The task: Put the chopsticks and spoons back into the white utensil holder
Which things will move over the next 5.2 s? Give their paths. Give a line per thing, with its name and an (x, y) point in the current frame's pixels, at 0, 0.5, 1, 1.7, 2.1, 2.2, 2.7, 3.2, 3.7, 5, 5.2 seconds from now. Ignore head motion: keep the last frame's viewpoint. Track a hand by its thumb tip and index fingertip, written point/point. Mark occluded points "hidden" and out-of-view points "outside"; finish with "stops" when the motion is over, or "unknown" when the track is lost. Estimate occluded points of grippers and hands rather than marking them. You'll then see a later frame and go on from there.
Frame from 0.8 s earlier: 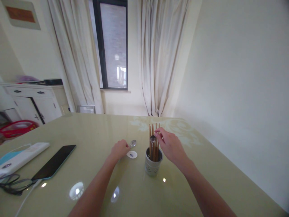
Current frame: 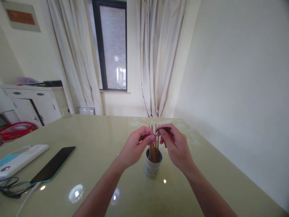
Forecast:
white utensil holder: (153, 165) (153, 165) (153, 165) (153, 165) (153, 165) (153, 165) (153, 165) (153, 165) (154, 163) (181, 148) (182, 148)
larger metal spoon: (156, 133) (163, 139) (158, 146) hidden hidden hidden (148, 152) stops
white ceramic spoon: (129, 154) (129, 154) (134, 155) hidden (158, 148) (157, 148) (144, 159) stops
left hand: (154, 135)/(154, 138) (133, 150)/(133, 150) (133, 152)/(133, 151) (156, 132)/(150, 132) (153, 154)/(149, 148) (155, 155)/(154, 148) (156, 153)/(156, 147) (143, 155)/(140, 148) (144, 158)/(145, 161) (143, 159)/(139, 169) (143, 161)/(139, 171)
right hand: (161, 129)/(158, 128) (165, 127)/(164, 131) (158, 136)/(160, 143) (157, 136)/(155, 134) (155, 138)/(155, 142) (155, 140)/(154, 144) (161, 138)/(162, 141) (164, 154)/(163, 145) (150, 163)/(157, 148) (179, 144)/(192, 139) (167, 151)/(165, 151)

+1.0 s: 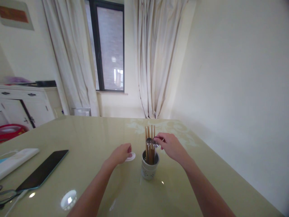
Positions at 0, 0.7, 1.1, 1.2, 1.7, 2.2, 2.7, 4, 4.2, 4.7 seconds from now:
white utensil holder: (149, 168) (149, 168) (149, 168) (149, 168) (149, 168) (149, 168) (150, 165) (177, 149) stops
larger metal spoon: (155, 148) hidden hidden hidden (144, 154) stops
white ceramic spoon: (130, 157) hidden (154, 150) (153, 150) (140, 162) stops
left hand: (129, 154)/(129, 153) (152, 134)/(147, 134) (150, 155)/(146, 150) (152, 157)/(151, 150) (153, 154)/(152, 149) (139, 157)/(137, 150) (141, 160)/(142, 163) (139, 162)/(136, 171) (140, 163)/(136, 173) (140, 164)/(136, 174)
right hand: (155, 138)/(156, 144) (153, 137)/(151, 135) (152, 139)/(151, 144) (151, 141)/(151, 145) (158, 139)/(158, 142) (161, 155)/(160, 147) (147, 166)/(154, 150) (176, 145)/(189, 139) (164, 152)/(162, 153) (163, 158)/(156, 149)

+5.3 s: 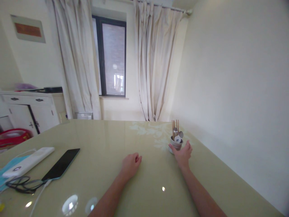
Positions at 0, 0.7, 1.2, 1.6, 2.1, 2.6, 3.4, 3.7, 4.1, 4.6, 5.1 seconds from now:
white utensil holder: (176, 145) (147, 149) (138, 157) (137, 157) (137, 156) stops
bunch of wooden chopsticks: (175, 129) (175, 129) (135, 138) (136, 139) (131, 119) (116, 155) (120, 161) (122, 159) (128, 155) (125, 152) (122, 150)
left hand: (140, 156)/(137, 163) (135, 146)/(136, 149) (135, 130)/(138, 131) (143, 132)/(142, 133) (129, 107)/(127, 108) (120, 136)/(116, 136) (119, 146)/(114, 143) (124, 178)/(125, 158) (130, 174)/(131, 162) (125, 166)/(125, 160) (120, 160)/(121, 161)
right hand: (170, 143)/(186, 140) (143, 152)/(149, 145) (134, 164)/(139, 151) (133, 163)/(138, 151) (133, 163)/(138, 150) stops

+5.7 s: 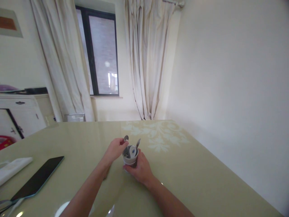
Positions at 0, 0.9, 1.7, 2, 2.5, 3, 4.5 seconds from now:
small metal spoon: (127, 146) (98, 155) (100, 160) stops
larger metal spoon: (137, 146) (135, 146) (128, 136) (129, 132) (98, 141) (97, 159) (96, 164)
white ceramic spoon: (133, 153) (133, 153) (133, 153) (133, 153) (133, 153) (132, 153) (103, 149)
left hand: (131, 139)/(128, 145) (107, 143)/(102, 149) (111, 139)/(110, 140) (132, 136)/(134, 132) (101, 140)/(100, 142) (100, 152)/(98, 153) (100, 148)/(99, 149)
right hand: (125, 168)/(132, 153) (136, 137)/(136, 136) (137, 124)/(139, 125) (134, 125)/(136, 128) (132, 139)/(132, 137) (134, 146)/(133, 147) (123, 160)/(128, 143)

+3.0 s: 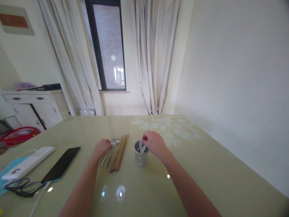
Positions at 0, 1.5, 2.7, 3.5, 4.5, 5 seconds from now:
white utensil holder: (142, 154) (142, 153) (140, 152) (140, 152) (154, 154) (153, 155)
small metal spoon: (114, 151) (114, 151) (112, 157) hidden hidden hidden
larger metal spoon: (109, 151) (109, 155) (110, 160) hidden hidden hidden
white ceramic spoon: (142, 147) (114, 142) (117, 143) (123, 144) (136, 147) (137, 146)
bunch of wooden chopsticks: (119, 154) (119, 154) (120, 153) (122, 154) (134, 158) (135, 158)
left hand: (111, 144)/(110, 145) (111, 141)/(111, 141) (119, 143)/(115, 142) (125, 152)/(125, 141) (137, 157)/(138, 143) (140, 151)/(140, 146)
right hand: (144, 140)/(143, 141) (135, 154)/(138, 138) (133, 157)/(136, 141) (135, 151)/(138, 142) (149, 151)/(154, 144) (146, 151)/(154, 144)

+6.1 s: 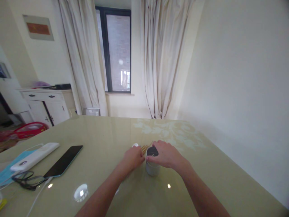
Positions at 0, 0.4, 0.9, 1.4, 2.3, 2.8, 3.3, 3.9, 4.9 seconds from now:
wooden chopstick: hidden hidden hidden hidden (168, 133) (157, 143) stops
wooden chopstick: hidden hidden hidden hidden hidden hidden (136, 156) (151, 141) (158, 144)
left hand: (141, 155)/(140, 156) (152, 139)/(152, 142) (140, 154)/(140, 155) (140, 158)/(139, 158) (146, 146)/(145, 148) (137, 155)/(137, 155) (140, 148)/(139, 150) (153, 140)/(150, 141) (136, 158)/(137, 158)
right hand: (147, 158)/(153, 150) (156, 128)/(153, 134) (158, 136)/(158, 141) (157, 140)/(157, 143) (169, 121)/(168, 127) (156, 134)/(157, 140) (161, 127)/(159, 132) (151, 130)/(147, 133) (159, 135)/(159, 143)

